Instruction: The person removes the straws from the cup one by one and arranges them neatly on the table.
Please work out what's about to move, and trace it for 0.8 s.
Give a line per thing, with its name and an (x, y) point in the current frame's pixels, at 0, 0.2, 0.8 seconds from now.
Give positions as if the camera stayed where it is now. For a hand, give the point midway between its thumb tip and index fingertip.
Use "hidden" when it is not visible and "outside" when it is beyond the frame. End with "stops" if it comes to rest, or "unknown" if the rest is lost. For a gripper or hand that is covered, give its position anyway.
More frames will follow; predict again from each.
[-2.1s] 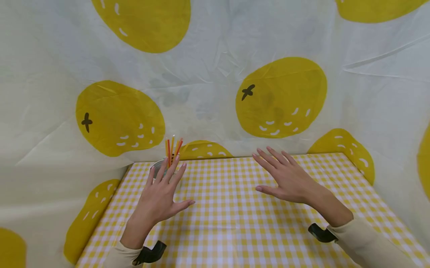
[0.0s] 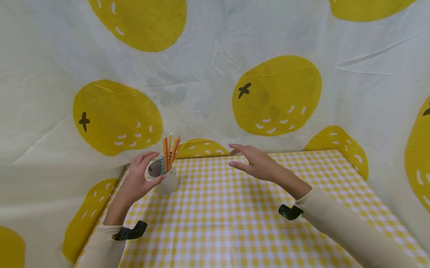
right hand: (233, 156) (230, 156) (216, 159)

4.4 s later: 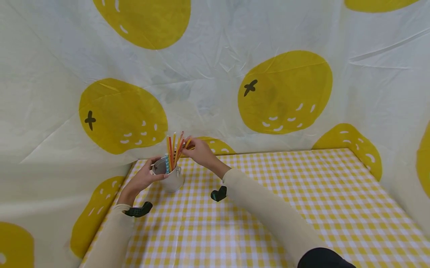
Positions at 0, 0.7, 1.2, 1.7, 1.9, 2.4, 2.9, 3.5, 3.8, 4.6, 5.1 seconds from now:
blue polka-dot straw: hidden (178, 152) (182, 141) (187, 131) (189, 129) (192, 126) (197, 126) (202, 128) (206, 135) (212, 155) (210, 166)
right hand: (185, 149) (190, 135) (194, 125) (200, 116) (202, 113) (206, 107) (210, 106) (213, 107) (212, 113) (217, 131) (210, 143)

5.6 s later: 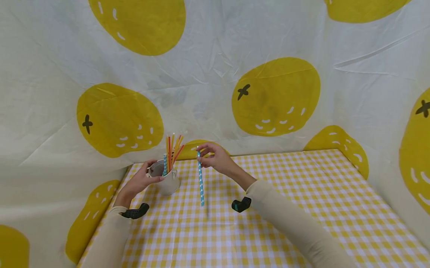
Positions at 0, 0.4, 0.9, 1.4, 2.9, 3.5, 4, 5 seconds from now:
blue polka-dot straw: (200, 177) (194, 186) (188, 193) (184, 201) (181, 213) stops
right hand: (200, 156) (194, 164) (190, 172) (187, 180) (185, 195) (185, 182) (183, 159) (176, 154)

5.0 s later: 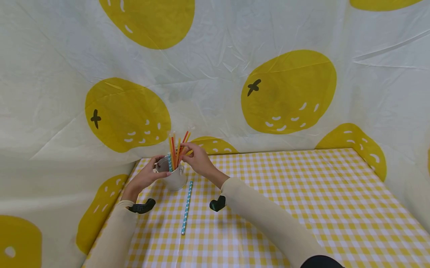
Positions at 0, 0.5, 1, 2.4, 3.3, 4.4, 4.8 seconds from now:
red polka-dot straw: hidden hidden hidden (181, 157) (193, 145) (209, 162) (214, 169)
right hand: (183, 151) (184, 154) (185, 154) (191, 144) (207, 131) (215, 140) (214, 141)

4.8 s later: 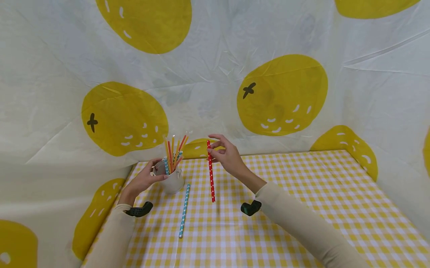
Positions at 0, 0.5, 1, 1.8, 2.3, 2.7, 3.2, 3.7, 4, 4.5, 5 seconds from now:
red polka-dot straw: (211, 171) (207, 184) (202, 195) (196, 209) (193, 210) stops
right hand: (211, 143) (208, 160) (203, 171) (199, 189) (198, 193) (197, 194) (197, 194) (199, 188) (196, 182) (191, 171) (187, 162)

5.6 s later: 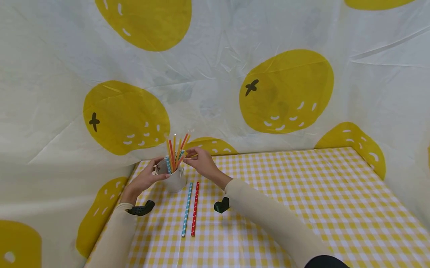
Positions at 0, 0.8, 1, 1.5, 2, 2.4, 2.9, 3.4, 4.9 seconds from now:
blue polka-dot straw: (177, 167) (177, 167) (176, 167) (177, 167) (179, 161) (182, 156) (185, 152) (193, 148) (213, 174)
right hand: (187, 157) (184, 159) (183, 160) (185, 157) (188, 151) (193, 146) (197, 140) (205, 136) (215, 148)

